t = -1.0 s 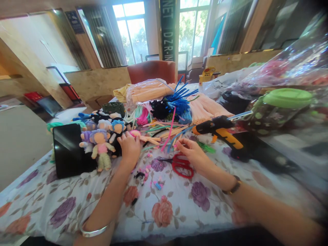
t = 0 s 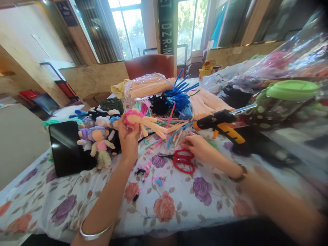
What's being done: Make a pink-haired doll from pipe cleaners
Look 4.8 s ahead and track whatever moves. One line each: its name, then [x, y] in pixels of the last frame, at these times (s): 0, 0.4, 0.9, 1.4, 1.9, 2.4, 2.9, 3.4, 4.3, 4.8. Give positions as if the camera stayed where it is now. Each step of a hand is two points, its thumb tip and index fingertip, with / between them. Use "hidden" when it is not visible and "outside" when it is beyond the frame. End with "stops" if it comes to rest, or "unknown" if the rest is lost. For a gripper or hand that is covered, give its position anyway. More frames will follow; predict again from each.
pink-haired pipe cleaner doll: [141, 121] [151, 127] [158, 136] stops
black and orange glue gun: [219, 122] [219, 122] [219, 122] [219, 122] [219, 123] [213, 117] [209, 117] [203, 118] [215, 114] [222, 118]
left hand: [138, 123]/[128, 113] [148, 125]/[144, 120] [163, 134]/[153, 119] [165, 136]/[154, 120] [167, 137]/[155, 120] [167, 137]/[157, 119] [167, 137]/[159, 119] [167, 137]/[159, 119] [166, 136]/[159, 120] [165, 135]/[157, 120]
right hand: [183, 145]/[184, 151] [181, 146]/[183, 151] [183, 149]/[183, 154] [232, 139]/[256, 143] [214, 133]/[209, 128] [204, 129]/[207, 132] unknown

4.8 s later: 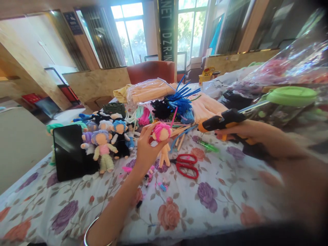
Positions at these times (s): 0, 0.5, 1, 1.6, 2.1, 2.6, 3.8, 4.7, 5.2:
pink-haired pipe cleaner doll: [163, 139] [164, 139] [164, 139] [166, 140] [170, 141] [171, 140] [176, 140] stops
left hand: [169, 139]/[161, 124] [168, 139]/[161, 124] [169, 139]/[162, 122] [172, 140]/[163, 121] [175, 143]/[165, 120] [176, 142]/[162, 120] [178, 145]/[176, 129] [179, 147]/[173, 125] [180, 145]/[174, 127]
right hand: [217, 132]/[220, 136] [225, 137]/[245, 135] [191, 158]/[187, 162] [191, 155]/[192, 161] [187, 136]/[182, 134] [188, 132]/[187, 132] [188, 131]/[189, 134] [191, 132]/[189, 137] [187, 132]/[186, 134]

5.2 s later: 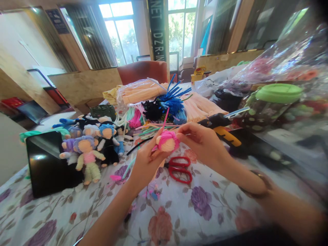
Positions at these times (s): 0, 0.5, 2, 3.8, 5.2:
pink-haired pipe cleaner doll: [167, 145] [169, 147] [166, 146] [127, 139] [125, 144]
long pink pipe cleaner: [166, 120] [166, 120] [166, 120] [161, 130] [168, 132]
left hand: [170, 150]/[165, 130] [171, 152]/[165, 130] [171, 152]/[169, 132] [132, 135]/[122, 130] [151, 155]/[153, 153]
right hand: [177, 135]/[177, 138] [180, 136]/[181, 141] [179, 136]/[179, 140] [158, 149]/[154, 153] [169, 148]/[165, 149]

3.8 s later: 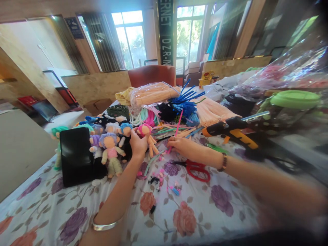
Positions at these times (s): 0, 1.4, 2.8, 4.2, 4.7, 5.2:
short pink pipe cleaner piece: hidden hidden [145, 167] [127, 166] [160, 154] [180, 141]
long pink pipe cleaner: [177, 129] [187, 130] [183, 130] stops
left hand: [149, 133]/[139, 128] [169, 152]/[170, 151] [144, 171]/[145, 168] [127, 168]/[128, 160] [162, 159]/[159, 154] [178, 141]/[179, 137]
right hand: [175, 147]/[170, 151] [187, 146]/[183, 147] [180, 160]/[175, 153] [137, 171]/[135, 170] [160, 155]/[159, 156] [181, 143]/[180, 145]

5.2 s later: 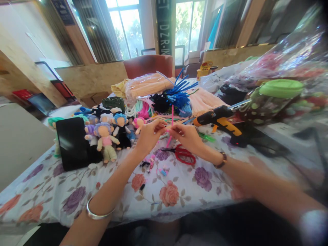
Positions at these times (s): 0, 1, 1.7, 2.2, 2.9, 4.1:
short pink pipe cleaner piece: [168, 129] [171, 132] stops
left hand: [166, 130]/[168, 126] [171, 135]/[174, 136] [171, 135]/[174, 135] [170, 133]/[170, 136] [171, 133]/[171, 138] [171, 135]/[170, 141]
right hand: [169, 131]/[168, 134] [173, 132]/[172, 133] [173, 131]/[174, 133] [174, 130]/[173, 134] [172, 133]/[175, 138] [173, 134]/[172, 138]

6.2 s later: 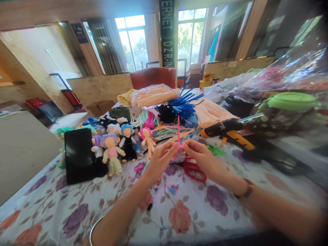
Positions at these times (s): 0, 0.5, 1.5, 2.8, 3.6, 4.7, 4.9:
pink-haired pipe cleaner doll: [148, 139] [148, 139] [146, 140] [177, 147] stops
short pink pipe cleaner piece: [181, 146] [176, 149] [134, 137] [166, 139] [169, 138] stops
left hand: [179, 144]/[181, 153] [180, 149]/[177, 152] [135, 130]/[136, 136] [165, 138]/[167, 139] [170, 139]/[167, 143] [168, 139]/[168, 140] [168, 139]/[168, 140]
right hand: [181, 145]/[183, 152] [177, 148]/[180, 153] [142, 141]/[152, 144] [180, 147]/[182, 145] stops

